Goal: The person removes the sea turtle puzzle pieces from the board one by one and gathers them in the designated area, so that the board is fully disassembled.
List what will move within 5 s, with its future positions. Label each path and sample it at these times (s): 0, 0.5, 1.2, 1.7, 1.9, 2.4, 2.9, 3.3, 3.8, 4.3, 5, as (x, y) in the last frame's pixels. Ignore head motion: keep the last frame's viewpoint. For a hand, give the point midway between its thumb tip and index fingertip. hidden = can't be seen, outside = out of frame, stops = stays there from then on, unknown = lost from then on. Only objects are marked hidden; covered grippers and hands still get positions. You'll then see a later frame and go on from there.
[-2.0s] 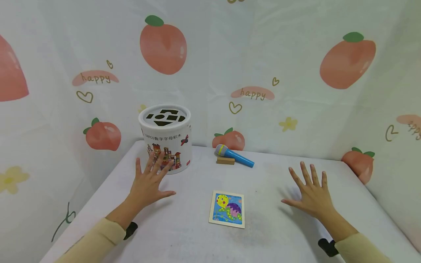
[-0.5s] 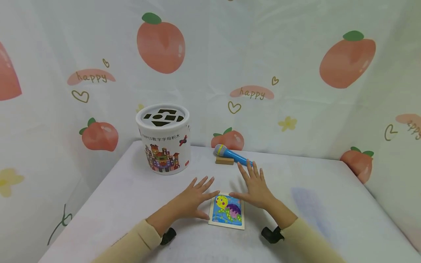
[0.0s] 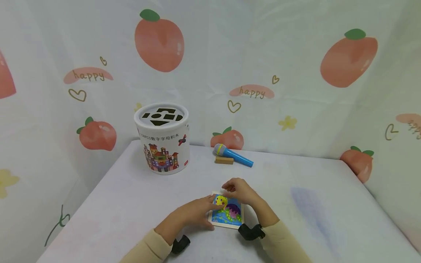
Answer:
blue and yellow turtle face corner puzzle piece: (219, 200) (219, 200) (219, 200) (219, 200) (219, 200) (219, 199) (223, 194) (244, 193) (254, 197) (254, 200) (254, 200)
right hand: (221, 193) (217, 199) (218, 200) (217, 197) (218, 197) (218, 196) (221, 192) (243, 190) (255, 195) (253, 200) (254, 200)

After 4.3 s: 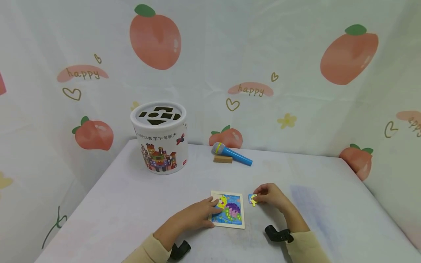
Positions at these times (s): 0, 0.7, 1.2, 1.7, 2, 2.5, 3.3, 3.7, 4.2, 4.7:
yellow and blue edge puzzle piece: (228, 199) (228, 199) (228, 199) (228, 199) (227, 199) (227, 199) (226, 199) (227, 198) (234, 197) (252, 196)
right hand: (253, 199) (253, 199) (239, 194) (224, 199) (223, 199) (223, 198) (225, 198) (225, 196) (234, 195) (253, 194)

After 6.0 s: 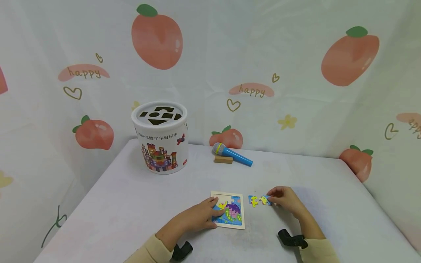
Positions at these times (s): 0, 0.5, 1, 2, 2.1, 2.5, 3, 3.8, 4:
right hand: (267, 199) (265, 203) (265, 202) (246, 193) (241, 193) (232, 199) stops

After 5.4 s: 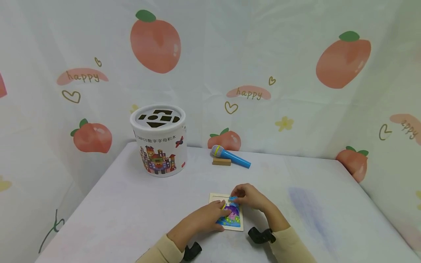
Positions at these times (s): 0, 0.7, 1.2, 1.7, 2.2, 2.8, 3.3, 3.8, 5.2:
blue corner puzzle piece: (234, 199) (240, 201) (252, 200) (266, 200) (275, 201) (277, 202) (276, 203) (275, 203) hidden
right hand: (230, 201) (236, 200) (250, 199) (264, 198) (274, 199) (276, 202) (276, 203) (276, 203) (257, 201)

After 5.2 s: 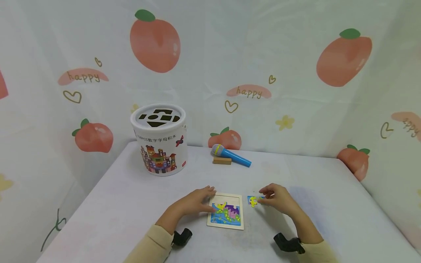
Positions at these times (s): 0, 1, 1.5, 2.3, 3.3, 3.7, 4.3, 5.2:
blue edge puzzle piece with turtle flipper: (217, 207) (217, 207) (217, 208) (217, 207) (229, 209) (243, 211) (254, 213) (255, 212)
right hand: (258, 200) (215, 210) (216, 209) (215, 206) (230, 209) (243, 210) (253, 212) (256, 218)

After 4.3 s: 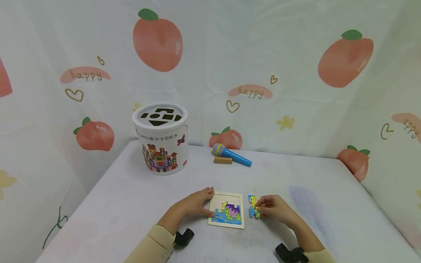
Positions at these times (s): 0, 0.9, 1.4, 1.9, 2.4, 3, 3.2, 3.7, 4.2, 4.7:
purple, green and yellow turtle body puzzle piece: (226, 208) (226, 208) (226, 208) (226, 208) (226, 208) (226, 208) (227, 207) (226, 206) (232, 206) (244, 210)
right hand: (254, 211) (256, 217) (257, 215) (248, 204) (227, 203) (225, 207) (225, 206) (223, 203) (229, 204) (241, 206)

